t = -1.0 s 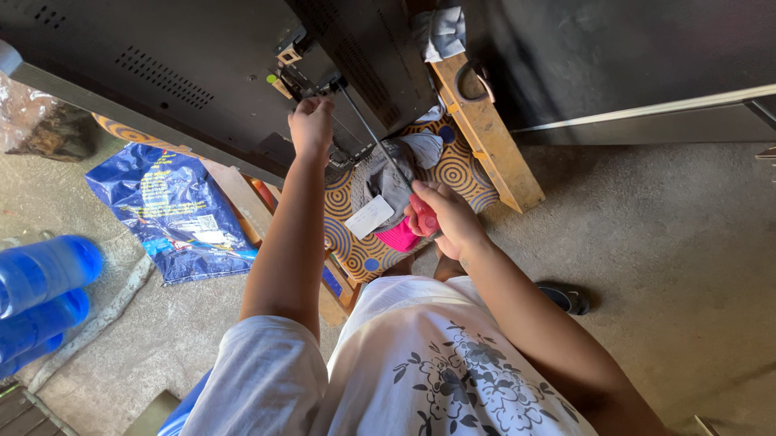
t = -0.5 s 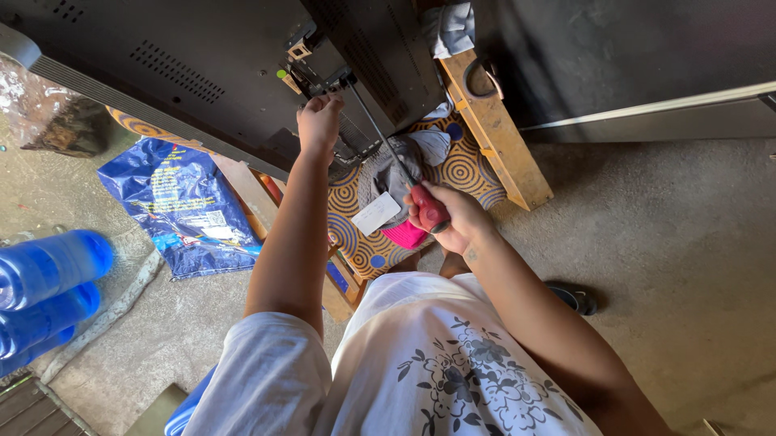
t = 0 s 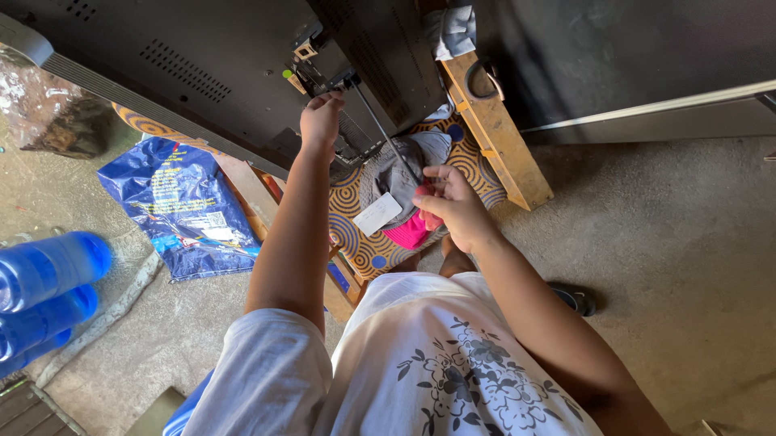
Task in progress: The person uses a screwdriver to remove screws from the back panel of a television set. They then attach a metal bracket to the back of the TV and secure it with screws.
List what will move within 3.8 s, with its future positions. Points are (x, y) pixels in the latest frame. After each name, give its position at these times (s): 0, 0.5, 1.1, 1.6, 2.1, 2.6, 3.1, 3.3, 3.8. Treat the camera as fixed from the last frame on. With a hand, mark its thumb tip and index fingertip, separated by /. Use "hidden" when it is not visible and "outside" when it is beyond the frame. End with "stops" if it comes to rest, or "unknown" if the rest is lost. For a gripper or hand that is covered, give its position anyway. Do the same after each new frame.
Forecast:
left hand: (340, 100)/(341, 94) (332, 96)/(340, 95) (330, 97)/(339, 93) stops
right hand: (419, 200)/(423, 174) (422, 195)/(434, 180) (418, 199)/(436, 183) (421, 191)/(441, 179) (420, 194)/(423, 191) (424, 201)/(423, 186) (425, 205)/(433, 179) (420, 198)/(425, 179) (424, 198)/(424, 179)

